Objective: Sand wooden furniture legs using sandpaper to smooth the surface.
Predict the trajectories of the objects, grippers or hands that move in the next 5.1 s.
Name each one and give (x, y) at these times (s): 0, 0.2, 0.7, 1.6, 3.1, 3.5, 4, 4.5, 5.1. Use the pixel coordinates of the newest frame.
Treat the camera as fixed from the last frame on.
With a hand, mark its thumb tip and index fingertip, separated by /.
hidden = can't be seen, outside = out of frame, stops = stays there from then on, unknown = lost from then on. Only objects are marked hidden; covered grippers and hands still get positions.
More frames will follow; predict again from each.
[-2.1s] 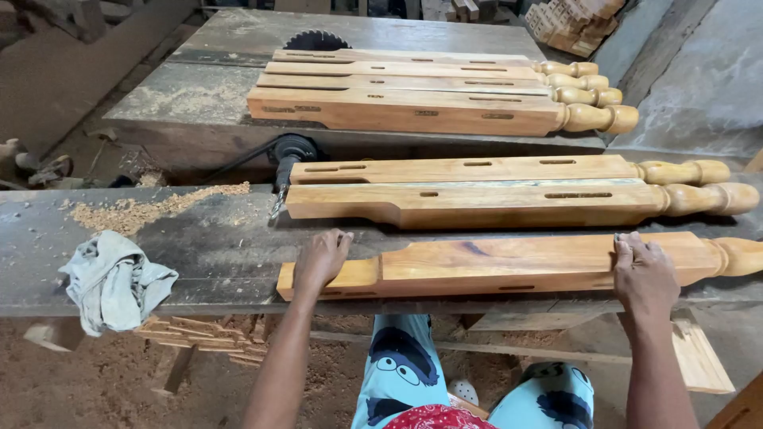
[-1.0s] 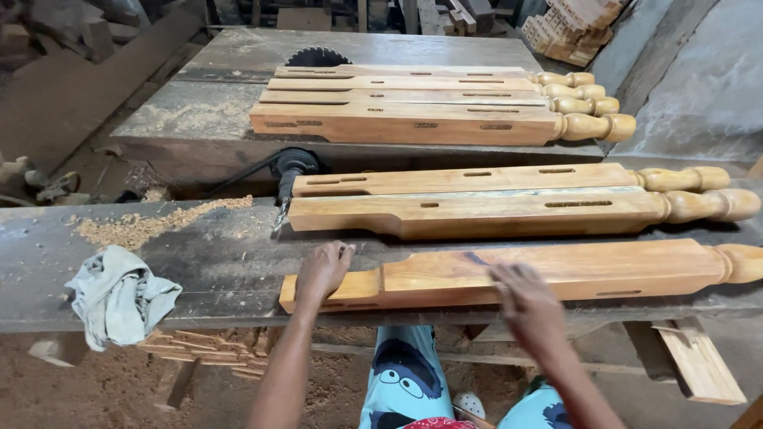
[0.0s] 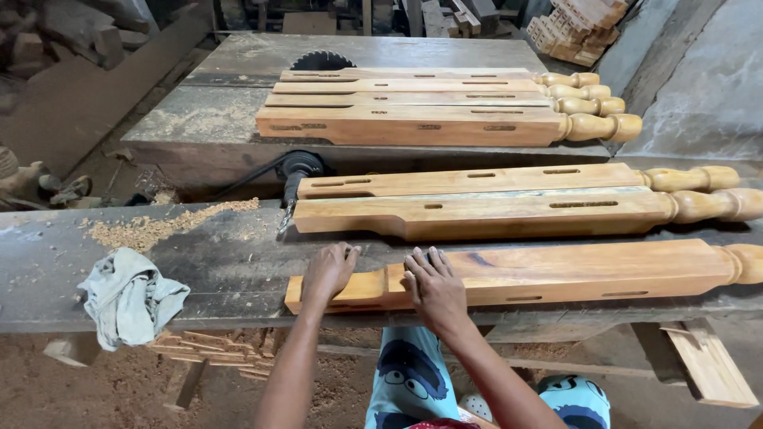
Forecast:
small gray sandpaper piece: (427, 259) (488, 259) (652, 260) (423, 264) (421, 262) (418, 266) (414, 273) (410, 279) (544, 277)
right hand: (405, 274)/(409, 257) (434, 281)/(426, 268) (650, 259)/(659, 256) (410, 284)/(407, 266) (408, 282)/(405, 264) (576, 291)/(568, 274) (535, 288)/(528, 276) (398, 305)/(392, 282) (533, 293)/(525, 276)

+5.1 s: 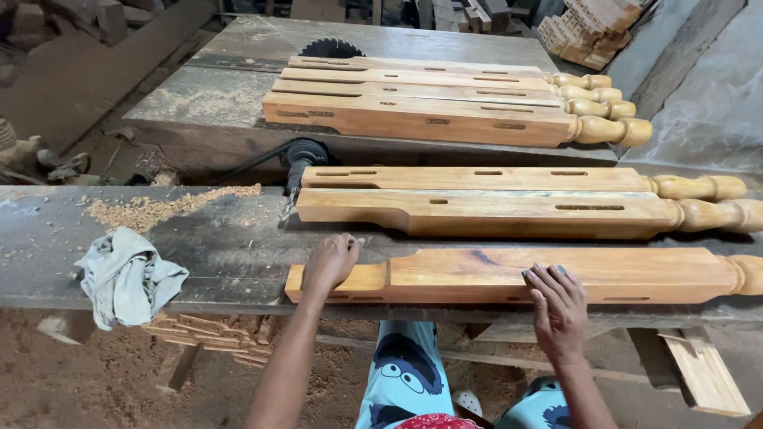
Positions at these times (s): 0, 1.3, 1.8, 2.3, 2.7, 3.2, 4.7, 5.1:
small gray sandpaper piece: (545, 274) (540, 271) (414, 264) (483, 272) (412, 274) (409, 272) (401, 259) (407, 258)
right hand: (533, 290)/(526, 272) (518, 283)/(516, 268) (398, 286)/(396, 269) (464, 295)/(460, 274) (390, 294)/(389, 275) (392, 300)/(386, 282) (386, 284)/(378, 267) (523, 260)/(518, 245)

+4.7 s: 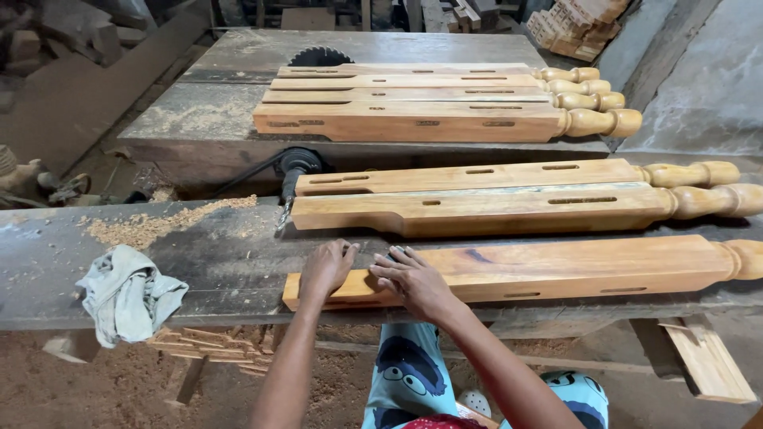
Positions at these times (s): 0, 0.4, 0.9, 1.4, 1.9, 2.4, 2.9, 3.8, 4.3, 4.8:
small gray sandpaper piece: (395, 257) (400, 257) (407, 256) (414, 255) (410, 261) (406, 267) (402, 274) (417, 272) (424, 270) (621, 252)
right hand: (380, 283)/(372, 267) (516, 253)/(511, 238) (642, 237)/(647, 229) (393, 274)/(394, 257) (544, 255)/(540, 241) (592, 252)/(600, 240) (385, 301)/(379, 281) (490, 275)/(488, 260) (407, 287)/(399, 273) (605, 252)/(606, 248)

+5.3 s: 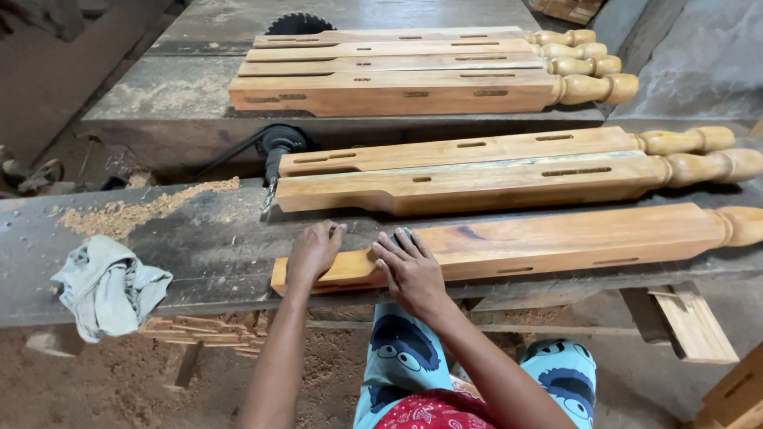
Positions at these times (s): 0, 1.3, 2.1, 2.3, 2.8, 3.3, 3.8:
small gray sandpaper piece: (399, 241) hidden (453, 255) (368, 263) (401, 220) (392, 152) (388, 129)
left hand: (342, 227)/(337, 233) (344, 224)/(337, 233) (346, 228)/(339, 238) (344, 225)/(339, 232) (339, 217)/(337, 206) (374, 140)/(357, 84) (392, 136)/(375, 122)
right hand: (381, 262)/(379, 244) (477, 265)/(470, 250) (430, 271)/(429, 256) (351, 288)/(347, 268) (427, 198)/(398, 202) (413, 127)/(393, 122) (410, 126)/(384, 122)

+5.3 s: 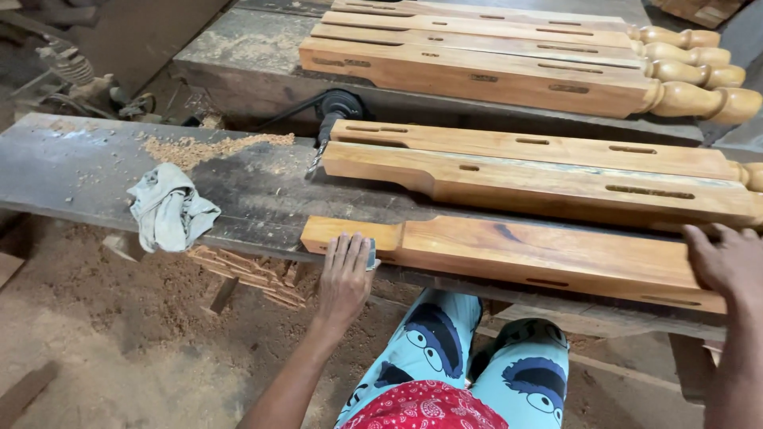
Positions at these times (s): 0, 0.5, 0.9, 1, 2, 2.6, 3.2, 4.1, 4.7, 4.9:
small gray sandpaper piece: (367, 254) (377, 247) (360, 235) (362, 238) (386, 232) (391, 238) (393, 234) (392, 219) (391, 230) (394, 229)
left hand: (372, 264)/(366, 240) (385, 256)/(380, 238) (373, 239)/(372, 225) (373, 239)/(371, 223) (401, 245)/(400, 227) (400, 247)/(398, 229) (402, 244)/(398, 227) (400, 231)/(399, 217) (396, 240)/(397, 226) (398, 237)/(398, 223)

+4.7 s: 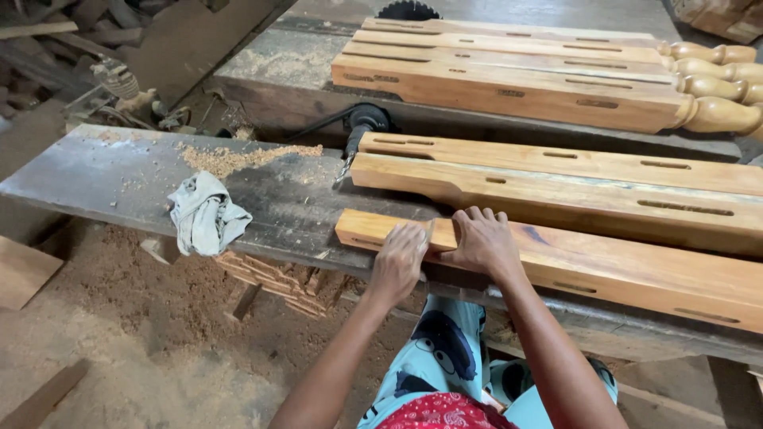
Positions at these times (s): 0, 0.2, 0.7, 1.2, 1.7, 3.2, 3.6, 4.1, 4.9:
small gray sandpaper piece: (417, 234) (420, 232) (415, 234) hidden hidden (429, 238) (430, 227) (427, 216) (423, 198)
left hand: (422, 244)/(423, 230) (424, 240)/(425, 227) (419, 245)/(421, 229) (417, 248)/(418, 233) (416, 250)/(419, 234) (436, 248)/(432, 229) (439, 233)/(432, 221) (441, 226)/(433, 218) (419, 180)/(429, 191)
right hand: (437, 259)/(461, 224) (439, 260)/(462, 224) (437, 261)/(463, 225) (438, 259)/(463, 222) (439, 261)/(463, 225) (450, 254)/(461, 217) (451, 252)/(463, 218) (463, 247)/(464, 219) (441, 225)/(453, 202)

